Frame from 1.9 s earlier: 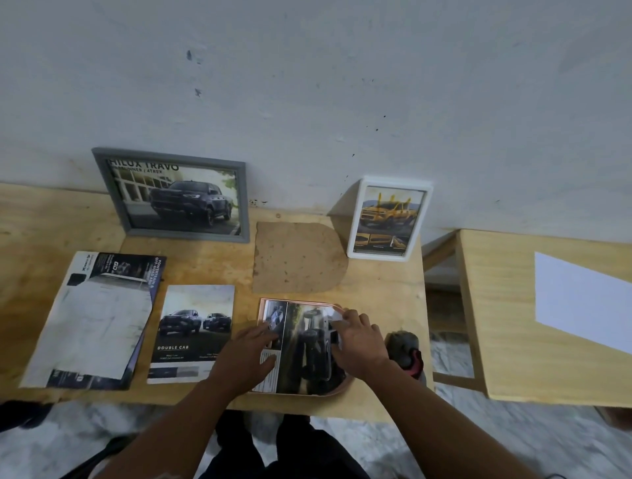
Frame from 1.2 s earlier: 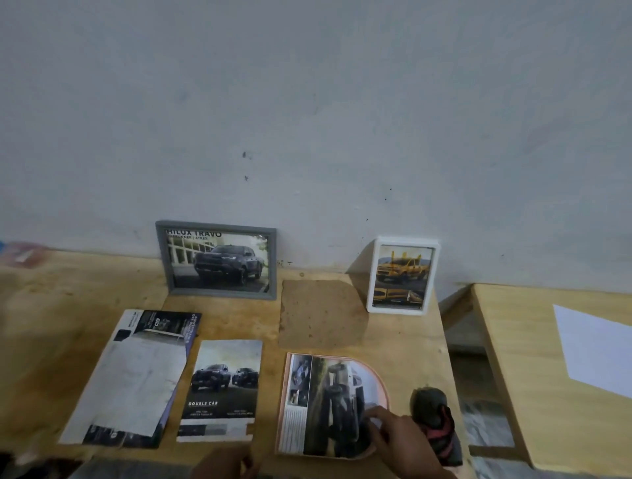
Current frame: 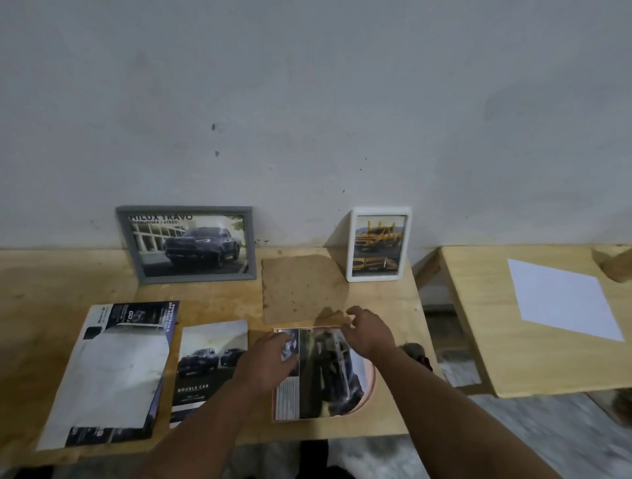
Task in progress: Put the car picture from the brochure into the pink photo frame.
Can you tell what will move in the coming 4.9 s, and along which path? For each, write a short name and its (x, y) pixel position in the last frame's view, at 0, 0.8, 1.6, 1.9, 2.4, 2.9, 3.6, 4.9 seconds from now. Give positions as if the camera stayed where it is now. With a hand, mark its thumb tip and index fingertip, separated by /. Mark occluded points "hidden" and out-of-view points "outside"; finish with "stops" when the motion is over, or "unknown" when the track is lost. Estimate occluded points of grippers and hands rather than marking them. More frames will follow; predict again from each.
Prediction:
arched brown backing board: (303, 289) (302, 290) (315, 279) (337, 320) (323, 369) (319, 374) stops
left hand: (298, 351)/(295, 339) (299, 356)/(293, 343) (301, 366)/(301, 353) (282, 375)/(275, 354) (284, 384)/(279, 363) (284, 383)/(278, 364) (291, 399)/(292, 353) (293, 433)/(297, 373)
right hand: (340, 325)/(346, 315) (335, 297)/(352, 300) (352, 277)/(349, 272) (380, 328)/(379, 319) (371, 388)/(371, 369) (360, 391)/(377, 365) (348, 402)/(361, 352) (368, 377)/(371, 374)

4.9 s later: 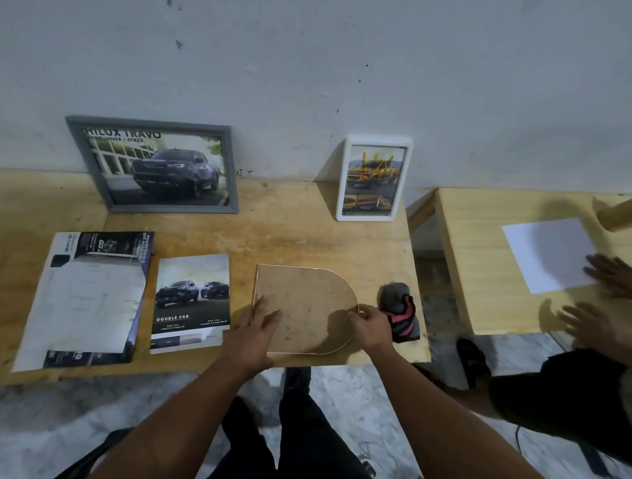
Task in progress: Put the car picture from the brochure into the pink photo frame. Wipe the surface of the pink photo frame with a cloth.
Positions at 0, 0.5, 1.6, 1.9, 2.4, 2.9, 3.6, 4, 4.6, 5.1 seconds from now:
pink arched photo frame: (305, 310) (311, 307) (296, 282) stops
black and red cloth: (399, 311) (399, 311) (374, 298) (364, 288) (353, 286) (330, 318) (311, 294) (285, 260) (276, 303) (277, 274)
left hand: (273, 361)/(280, 307) (281, 346)/(284, 308) (275, 302)/(268, 298) (272, 309)/(263, 290) (270, 318)/(261, 284) (270, 345)/(260, 290) (277, 335)/(257, 286) (275, 328)/(258, 283) stops
right hand: (351, 313)/(355, 310) (369, 301)/(364, 310) (376, 289)/(369, 288) (366, 283)/(356, 282) (355, 285)/(348, 277) (333, 319)/(329, 305) (319, 272)/(313, 277) (286, 247)/(284, 246) (283, 301)/(279, 306) (286, 277)/(276, 270)

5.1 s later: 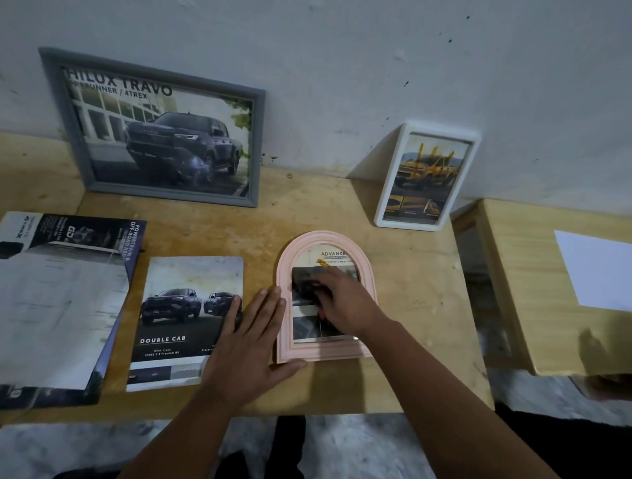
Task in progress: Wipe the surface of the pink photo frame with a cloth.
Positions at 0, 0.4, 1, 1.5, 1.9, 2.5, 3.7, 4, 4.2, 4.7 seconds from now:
black and red cloth: (311, 287) (321, 282) (333, 323) (312, 283) (324, 293) (325, 301) (317, 293) (321, 292) (319, 285) (326, 292)
right hand: (318, 292)/(305, 283) (333, 273)/(318, 268) (336, 309)/(320, 308) (327, 296)/(316, 277) (329, 293)/(328, 270) (341, 303)/(338, 288) (340, 294)/(336, 285) (341, 305)/(333, 288) (346, 296)/(331, 280) (355, 308)/(343, 293)

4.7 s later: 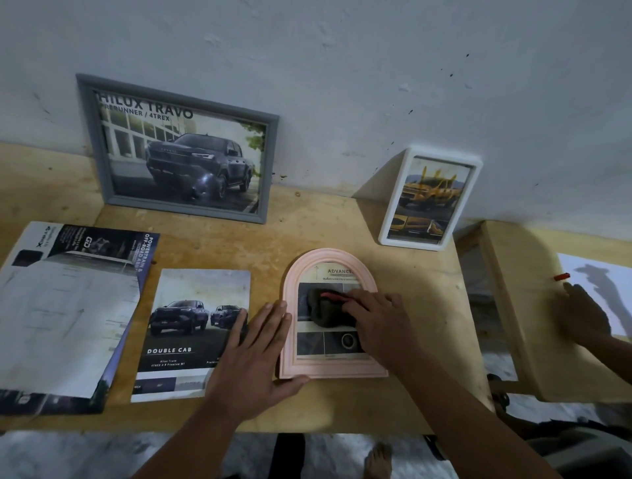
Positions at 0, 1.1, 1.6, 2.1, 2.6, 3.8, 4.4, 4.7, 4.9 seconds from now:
black and red cloth: (330, 308) (319, 336) (344, 288) (351, 336) (350, 300) (332, 294) (316, 324) (314, 273) (304, 319)
right hand: (359, 325)/(347, 309) (331, 349)/(317, 328) (360, 297)/(357, 268) (360, 346)/(356, 342) (360, 308)/(358, 305) (347, 301)/(341, 281) (335, 324)/(318, 311) (328, 287)/(321, 273) (314, 331)/(304, 323)

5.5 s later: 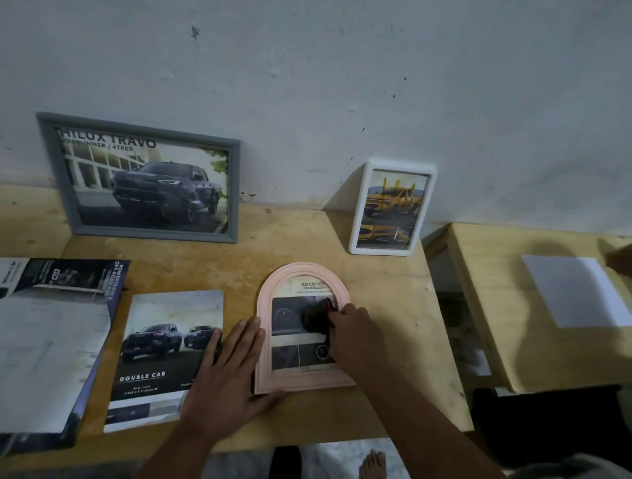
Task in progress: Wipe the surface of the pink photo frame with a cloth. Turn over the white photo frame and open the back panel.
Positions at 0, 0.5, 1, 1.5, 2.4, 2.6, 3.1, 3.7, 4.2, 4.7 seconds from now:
pink arched photo frame: (305, 329) (307, 329) (308, 330) (307, 329) (301, 193) stops
arched car picture cutout: (301, 324) (305, 323) (308, 326) (306, 325) (302, 193) stops
black and red cloth: (318, 317) (280, 361) (395, 338) (403, 343) stops
white photo frame: (392, 207) (392, 207) (392, 207) (392, 207) (392, 207) (392, 207) (394, 208) (383, 243) (305, 312) (294, 338)
brown back panel with stand: hidden hidden hidden hidden hidden hidden hidden hidden (308, 310) (294, 340)
yellow truck picture with safety page on reverse: (392, 208) (392, 208) (392, 208) (392, 208) (392, 208) (392, 208) (392, 209) (382, 244) hidden hidden
left hand: (283, 390)/(261, 332) (283, 392)/(261, 332) (284, 393)/(261, 332) (289, 331)/(268, 309) (302, 210)/(283, 190) (342, 225)/(328, 205) (403, 227)/(368, 205) (366, 253)/(369, 260) (287, 359)/(308, 323) (275, 392)/(263, 325)
right hand: (333, 327)/(331, 319) (295, 366)/(284, 354) (384, 358)/(402, 329) (338, 318)/(340, 320) (331, 213)/(345, 195) (375, 212)/(381, 198) (423, 216)/(419, 209) (410, 258)/(396, 246) (402, 286)/(394, 270) (323, 327)/(337, 301)

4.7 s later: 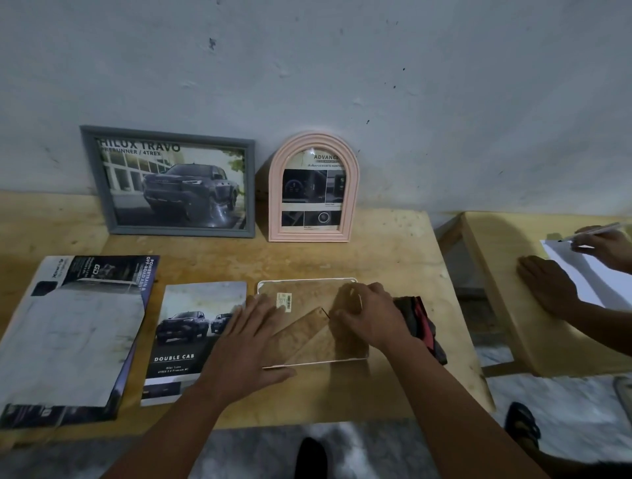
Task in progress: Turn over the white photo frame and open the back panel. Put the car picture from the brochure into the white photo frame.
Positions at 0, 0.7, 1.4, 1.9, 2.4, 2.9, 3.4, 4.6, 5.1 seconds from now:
white photo frame: (311, 323) (310, 321) (311, 321) (310, 322) (311, 322) (312, 322) (314, 325) (285, 304) (285, 304)
brown back panel with stand: (311, 323) (316, 323) (315, 325) (363, 292) (406, 244) (399, 246) stops
yellow truck picture with safety page on reverse: hidden hidden hidden (312, 323) (312, 323) (312, 321) (318, 314) (50, 353) (60, 346)
left hand: (295, 370)/(281, 310) (286, 365)/(260, 302) (286, 366)/(262, 303) (285, 367)/(262, 304) (286, 367)/(264, 306) (286, 367)/(266, 306) (286, 365)/(264, 303) outside (64, 410)/(70, 376)
right hand: (338, 311)/(351, 287) (328, 313)/(357, 278) (330, 309)/(359, 273) (409, 265)/(405, 251) (445, 230)/(452, 221) (340, 307)/(359, 274) (365, 289)/(363, 276) (102, 306)/(93, 293) (177, 333)/(190, 277)

